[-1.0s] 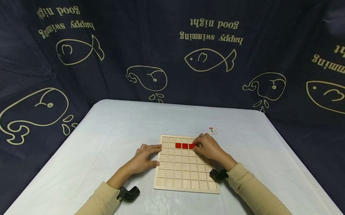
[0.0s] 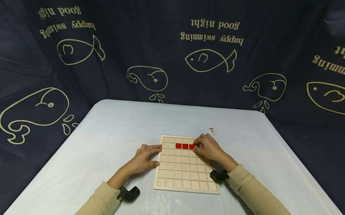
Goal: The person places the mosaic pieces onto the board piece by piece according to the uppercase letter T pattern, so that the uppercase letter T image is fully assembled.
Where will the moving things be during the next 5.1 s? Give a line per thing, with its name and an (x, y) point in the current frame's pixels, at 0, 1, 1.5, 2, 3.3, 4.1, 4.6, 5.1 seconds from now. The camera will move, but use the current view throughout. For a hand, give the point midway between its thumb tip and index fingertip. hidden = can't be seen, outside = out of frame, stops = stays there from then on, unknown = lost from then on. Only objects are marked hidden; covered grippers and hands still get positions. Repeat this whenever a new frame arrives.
right hand: (194, 148) (204, 148) (213, 151) (221, 157) (235, 172) (237, 177) stops

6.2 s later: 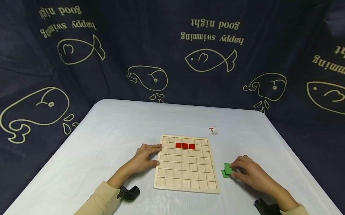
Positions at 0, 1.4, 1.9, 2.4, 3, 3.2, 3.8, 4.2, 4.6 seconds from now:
green square tile: (229, 171) (202, 159) (195, 156) (189, 153) (184, 151) (183, 150) (180, 150) stops
right hand: (231, 173) (205, 160) (197, 157) (192, 154) (187, 153) (185, 153) (181, 152) stops

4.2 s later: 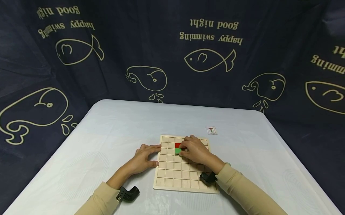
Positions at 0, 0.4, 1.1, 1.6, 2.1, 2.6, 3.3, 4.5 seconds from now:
right hand: (180, 153) (179, 153) (180, 154) (184, 155) (189, 155) (181, 155) stops

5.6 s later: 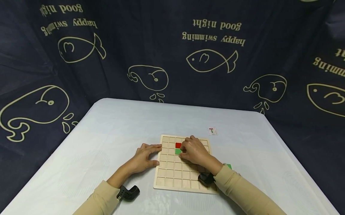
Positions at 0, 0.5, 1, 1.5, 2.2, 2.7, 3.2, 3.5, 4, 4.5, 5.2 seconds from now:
green square tile: (178, 152) (178, 152) (178, 152) (178, 151) (177, 151) (181, 150) (185, 152) stops
right hand: (181, 154) (181, 153) (180, 154) (181, 155) (180, 154) (183, 153) (188, 154) (188, 154) (190, 154) (199, 154) (219, 167)

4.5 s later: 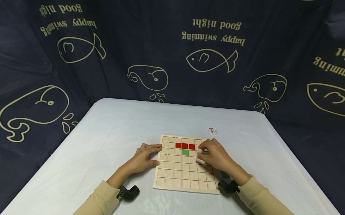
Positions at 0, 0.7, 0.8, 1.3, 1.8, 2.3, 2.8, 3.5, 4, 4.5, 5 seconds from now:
green square tile: (225, 174) (225, 174) (225, 174) (226, 174) (226, 175) (222, 171) (209, 163) (193, 158) (186, 158) stops
right hand: (199, 154) (219, 167) (220, 169) (225, 177) (229, 178) (225, 173) (211, 166) (195, 160) (188, 160) stops

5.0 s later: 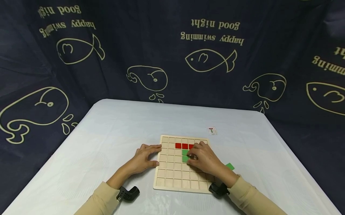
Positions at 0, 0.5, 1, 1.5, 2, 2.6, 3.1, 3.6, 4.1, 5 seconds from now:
green square tile: (230, 167) (230, 167) (230, 167) (230, 167) (230, 167) (231, 166) (231, 166) (231, 166) (230, 165) (217, 160)
right hand: (188, 160) (200, 158) (209, 158) (223, 159) (229, 165) (233, 169) (235, 170) (235, 170) (233, 168) (220, 162)

